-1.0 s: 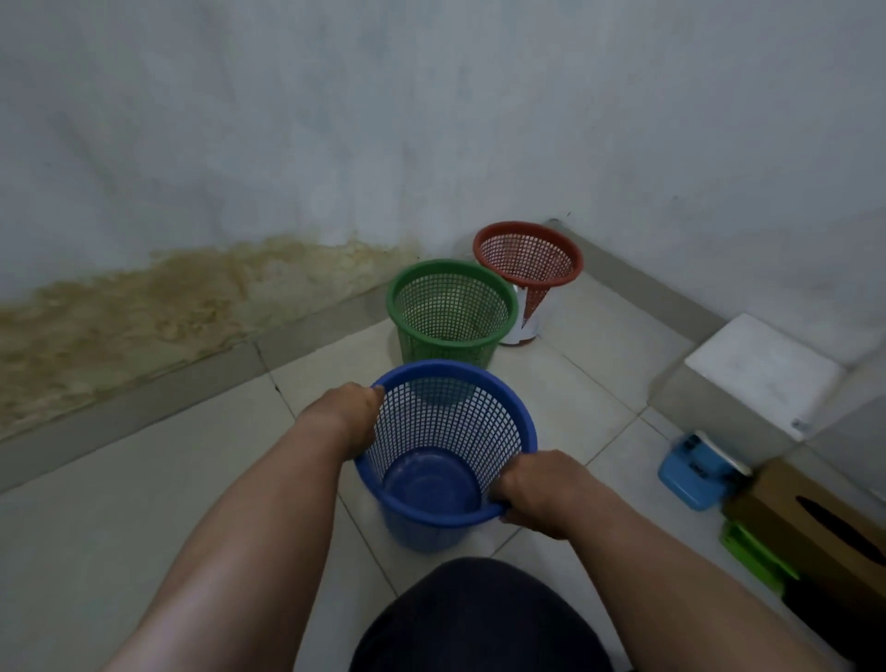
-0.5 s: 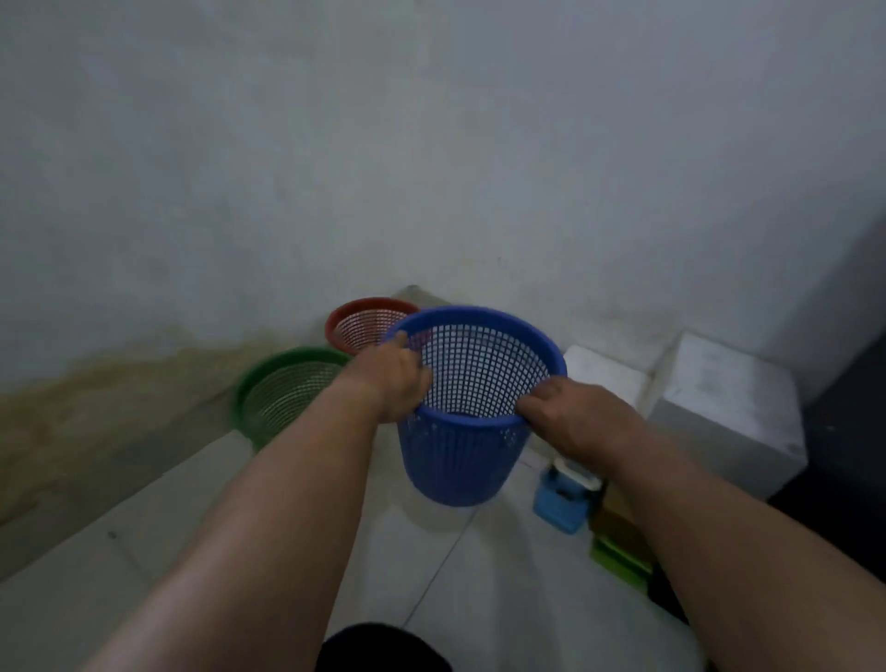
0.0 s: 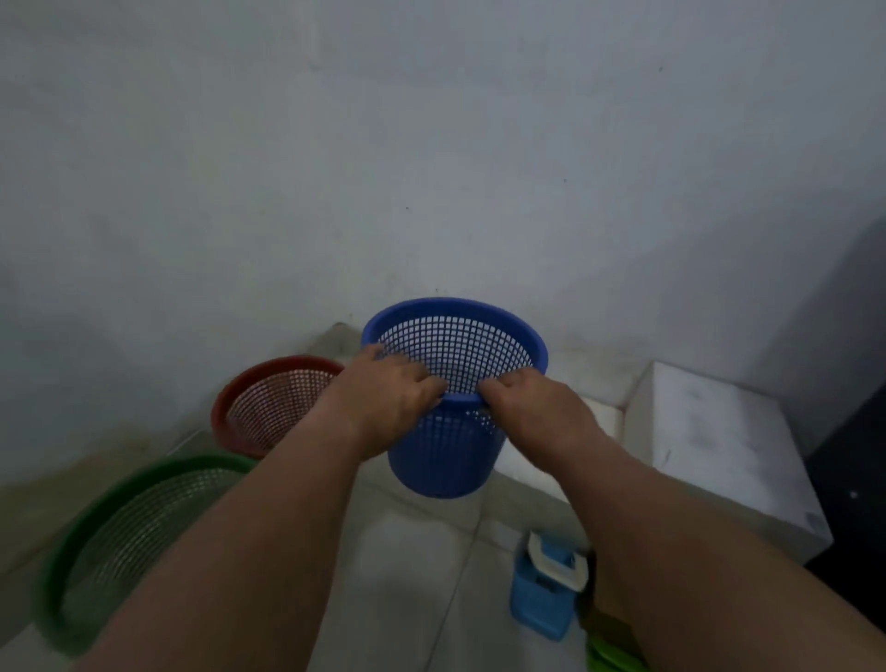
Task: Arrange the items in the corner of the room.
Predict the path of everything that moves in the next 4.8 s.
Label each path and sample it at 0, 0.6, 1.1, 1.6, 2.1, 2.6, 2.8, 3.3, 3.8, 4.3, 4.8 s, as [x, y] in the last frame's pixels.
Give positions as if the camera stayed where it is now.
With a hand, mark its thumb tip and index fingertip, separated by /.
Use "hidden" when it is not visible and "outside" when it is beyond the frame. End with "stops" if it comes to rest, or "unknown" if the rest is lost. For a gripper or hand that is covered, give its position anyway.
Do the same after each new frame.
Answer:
blue mesh wastebasket: [451, 396] [469, 325] [478, 343] [471, 371] [460, 380] stops
red mesh wastebasket with white label: [277, 409] [277, 409] [277, 409] [277, 409] [277, 409] [289, 417] [294, 417] [311, 326] [461, 288] [480, 350] [470, 369]
left hand: [428, 400]/[436, 384] [454, 339]/[455, 333] [460, 363]/[456, 358] [440, 407]/[443, 396] [426, 398]/[424, 376] [299, 444]/[275, 436] [304, 452]/[281, 457] [322, 329]/[295, 327] [469, 293]/[446, 289] [487, 376]/[468, 365] [403, 393]/[383, 358]
right hand: [495, 406]/[489, 392] [496, 351]/[493, 339] [501, 373]/[498, 365] [499, 437]/[494, 416] [443, 408]/[455, 384] [313, 458]/[309, 429] [325, 451]/[314, 437] [352, 336]/[345, 321] [492, 297]/[489, 280] [510, 381]/[507, 374] [440, 409]/[444, 378]

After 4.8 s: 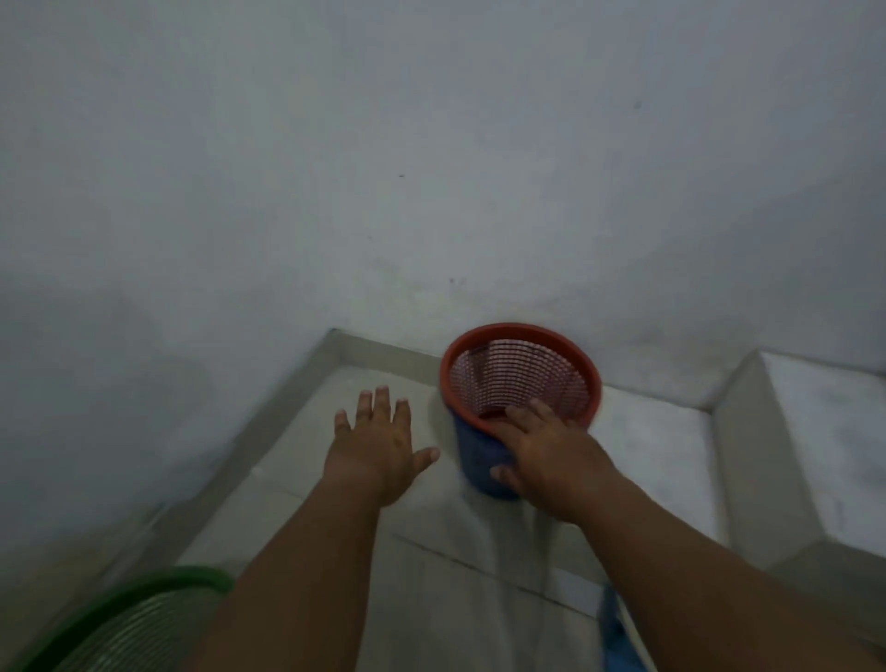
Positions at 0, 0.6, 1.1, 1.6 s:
green mesh wastebasket: [131, 630] outside [238, 463] [495, 255]
left hand: [435, 442]/[401, 390] outside/[102, 598] [177, 422]/[188, 422] [416, 289]/[407, 277]
right hand: [492, 465]/[489, 413] outside [250, 467]/[288, 438] [545, 305]/[557, 272]

